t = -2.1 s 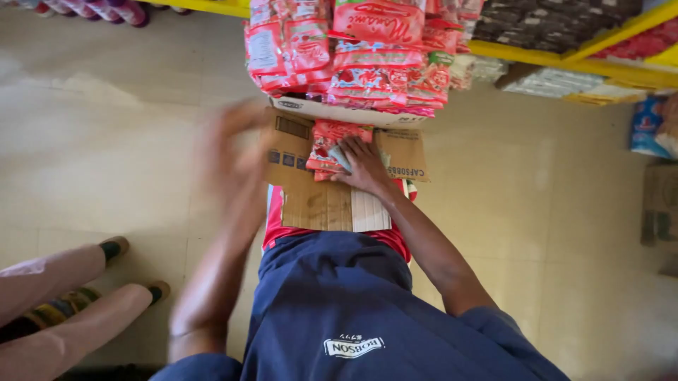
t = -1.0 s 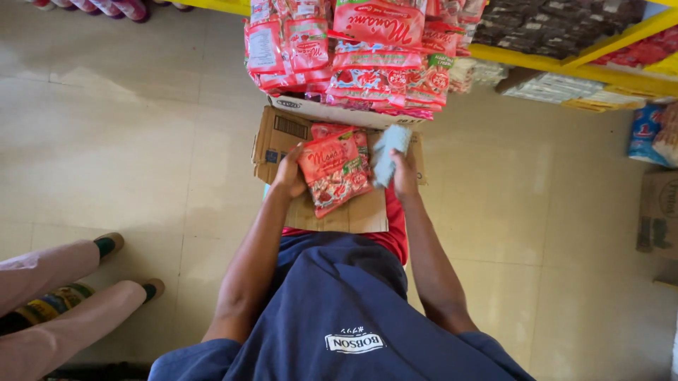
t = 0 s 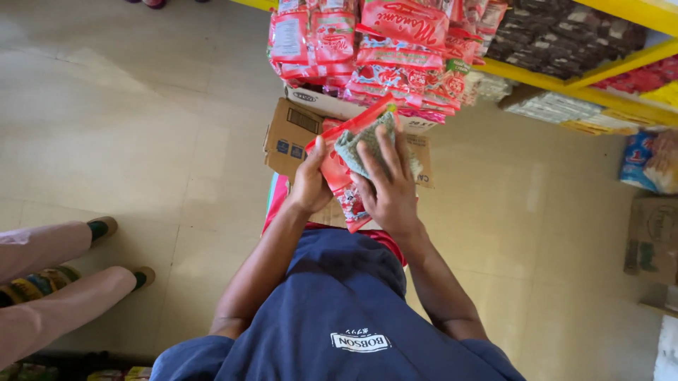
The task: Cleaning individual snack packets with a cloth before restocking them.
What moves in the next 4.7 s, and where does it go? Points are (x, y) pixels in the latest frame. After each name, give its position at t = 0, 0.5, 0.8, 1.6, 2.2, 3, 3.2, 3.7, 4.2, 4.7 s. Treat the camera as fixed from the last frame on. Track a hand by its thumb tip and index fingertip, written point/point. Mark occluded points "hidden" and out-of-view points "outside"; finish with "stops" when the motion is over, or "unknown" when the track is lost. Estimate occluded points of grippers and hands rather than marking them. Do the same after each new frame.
red Monami snack packet: (350, 161) (353, 167) (354, 171) (363, 167) (353, 168) (360, 157) (354, 172) (353, 166) (362, 157) (356, 165)
grey-blue cleaning cloth: (364, 146) (364, 162) (365, 176) (355, 190) (363, 166) (354, 164) (376, 144) (368, 146) (353, 160) (354, 154)
left hand: (321, 136)/(354, 134) (331, 148)/(351, 146) (338, 167)/(341, 161) (343, 164)/(341, 164) (321, 144)/(354, 148) (316, 149)/(352, 155) (322, 149)/(359, 154) (321, 150)/(357, 153) (319, 144)/(357, 144) (318, 145)/(357, 145)
right hand: (351, 175)/(367, 137) (368, 182)/(363, 145) (371, 159)/(387, 150) (354, 184)/(358, 176) (335, 200)/(337, 158) (329, 190)/(340, 149) (352, 174)/(364, 133) (345, 180)/(358, 137) (326, 194)/(339, 147) (329, 193)/(341, 147)

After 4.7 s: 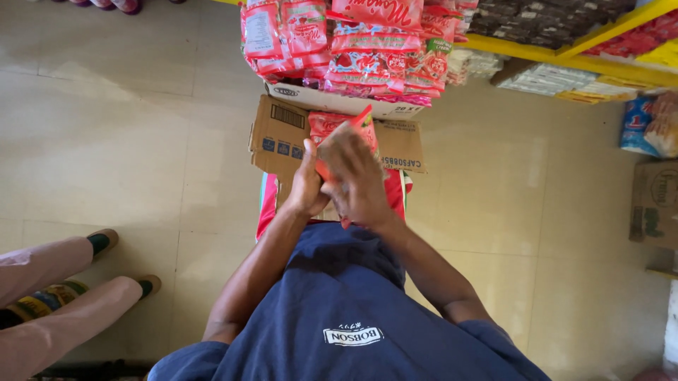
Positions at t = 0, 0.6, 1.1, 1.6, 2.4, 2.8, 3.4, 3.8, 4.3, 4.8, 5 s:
red Monami snack packet: (345, 159) (341, 168) (342, 168) (343, 172) (349, 164) (350, 184) (357, 158) (347, 180) (349, 193) (354, 201) (349, 174)
grey-blue cleaning cloth: (341, 148) (359, 140) (367, 133) (371, 130) (341, 148) (363, 136) (341, 168) (342, 159) (340, 178) (376, 140) (345, 173)
left hand: (305, 142)/(345, 138) (305, 142)/(342, 139) (308, 144)/(344, 139) (302, 145)/(344, 142) (307, 144)/(352, 140) (326, 152)/(350, 157) (313, 139)/(353, 140) (296, 134)/(357, 143) (317, 145)/(356, 170) (331, 164)/(351, 167) (315, 140)/(346, 149)
right hand: (319, 189)/(328, 142) (336, 174)/(347, 129) (345, 166)/(356, 121) (351, 157)/(362, 114) (318, 186)/(323, 138) (358, 145)/(362, 119) (332, 182)/(331, 152) (327, 186)/(321, 155) (324, 186)/(323, 164) (377, 136)/(365, 140) (353, 187)/(351, 155)

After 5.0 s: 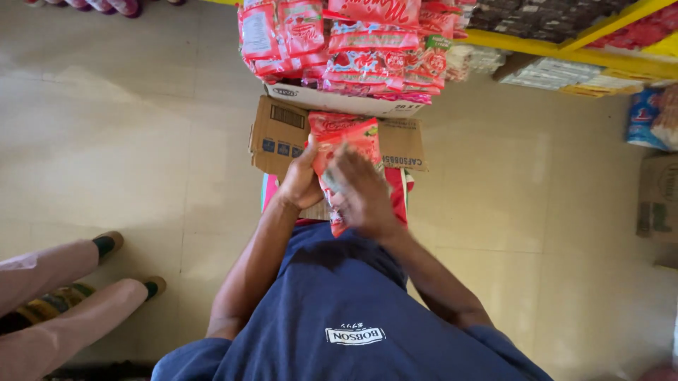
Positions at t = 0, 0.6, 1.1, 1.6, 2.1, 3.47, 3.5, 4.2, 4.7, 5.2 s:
red Monami snack packet: (346, 169) (346, 190) (347, 173) (341, 182) (344, 189) (350, 184) (351, 184) (347, 171) (355, 167) (345, 164)
grey-blue cleaning cloth: (341, 169) (349, 142) (374, 163) (362, 129) (396, 175) (382, 147) (385, 145) (368, 137) (352, 145) (405, 142)
left hand: (311, 137)/(343, 144) (333, 162)/(346, 170) (313, 141)/(343, 144) (314, 146)/(341, 149) (280, 169)/(342, 141) (322, 167)/(333, 173) (322, 165)/(335, 171) (335, 182)/(340, 168) (333, 177)/(339, 163) (318, 171)/(322, 155)
right hand: (350, 182)/(347, 151) (350, 145)/(350, 142) (383, 173)/(386, 147) (363, 136)/(367, 114) (384, 190)/(373, 163) (385, 129)/(374, 141) (390, 130)/(379, 140) (363, 155)/(373, 118) (339, 180)/(339, 137) (401, 133)/(406, 136)

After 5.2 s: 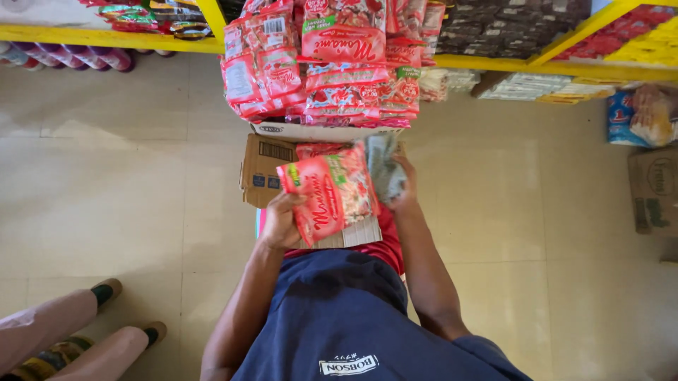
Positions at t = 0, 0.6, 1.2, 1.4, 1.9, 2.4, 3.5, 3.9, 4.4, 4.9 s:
red Monami snack packet: (331, 193) (341, 185) (330, 190) (326, 195) (316, 178) (323, 182) (307, 182) (314, 186) (314, 188) (310, 184)
grey-blue cleaning cloth: (386, 166) (339, 179) (337, 169) (360, 157) (389, 179) (316, 197) (340, 176) (318, 157) (308, 172) (363, 188)
left hand: (304, 202)/(307, 186) (326, 205)/(328, 192) (317, 203)/(320, 188) (310, 205)/(314, 187) (296, 190)/(297, 175) (289, 173)/(314, 167) (269, 171)/(294, 162) (277, 176)/(302, 166) (277, 179)/(300, 167) (267, 176)/(291, 165)
right hand: (381, 158)/(386, 161) (338, 197)/(341, 163) (336, 190)/(333, 155) (359, 171)/(362, 141) (388, 177)/(388, 185) (310, 218)/(306, 190) (345, 189)/(344, 157) (314, 178)/(315, 145) (305, 197)/(294, 169) (353, 179)/(357, 162)

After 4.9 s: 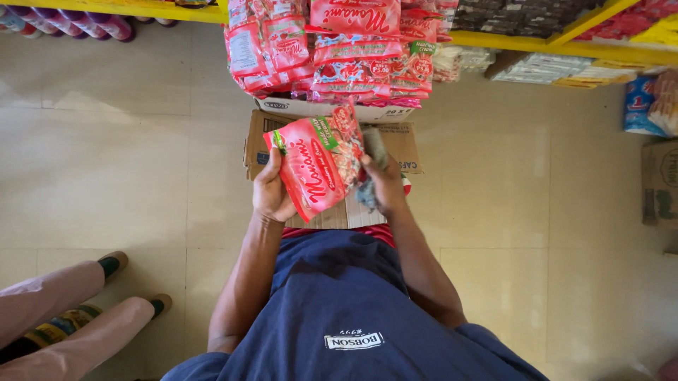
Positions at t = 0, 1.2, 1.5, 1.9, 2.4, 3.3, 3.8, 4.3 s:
red Monami snack packet: (317, 162) (342, 173) (342, 169) (348, 177) (349, 170) (344, 170) (343, 168) (348, 176)
grey-blue cleaning cloth: (372, 167) (343, 152) (354, 139) (390, 127) (370, 144) (383, 151) (346, 152) (384, 150)
left hand: (273, 152)/(299, 142) (338, 201)/(348, 169) (345, 192)/(347, 169) (344, 197)/(345, 173) (353, 195)/(353, 168) (342, 193)/(340, 169) (342, 192)/(345, 167) (341, 202)/(344, 173)
right hand: (362, 157)/(366, 141) (334, 178)/(335, 141) (347, 164)/(354, 131) (384, 141)/(388, 118) (372, 159)/(375, 134) (390, 142)/(387, 136) (340, 167)/(336, 143) (385, 133)/(380, 134)

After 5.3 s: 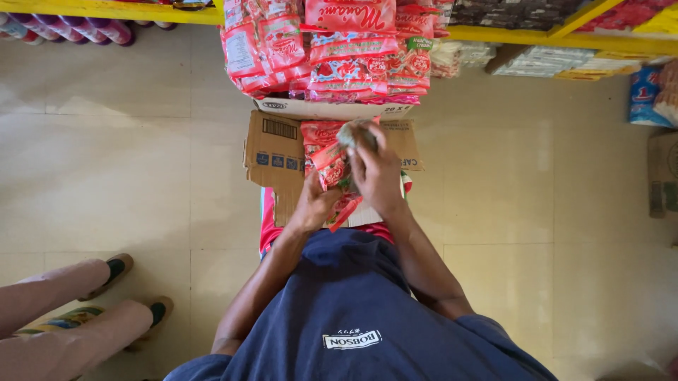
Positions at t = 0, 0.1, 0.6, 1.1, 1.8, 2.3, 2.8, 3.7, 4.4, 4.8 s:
red Monami snack packet: (341, 174) (342, 174) (336, 161) (333, 159) (334, 170) (337, 153) (320, 162) (324, 158) (328, 172) (336, 166)
grey-blue cleaning cloth: (356, 138) (363, 131) (370, 157) (335, 155) (387, 198) (347, 153) (369, 142) (350, 176) (351, 138) (374, 130)
left hand: (340, 194)/(345, 164) (341, 197)/(346, 165) (339, 182)/(336, 157) (331, 190)/(333, 162) (319, 183)/(322, 158) (324, 161)/(334, 154) (289, 153)/(313, 152) (308, 156)/(310, 146) (309, 170)/(324, 156) (314, 171)/(325, 155)
right hand: (348, 149)/(345, 130) (358, 138)/(357, 121) (380, 143)/(381, 126) (334, 173)/(340, 130) (371, 171)/(374, 186) (332, 169)/(346, 129) (354, 152)/(355, 142) (353, 197)/(341, 165) (341, 154)/(356, 115) (369, 141)/(376, 118)

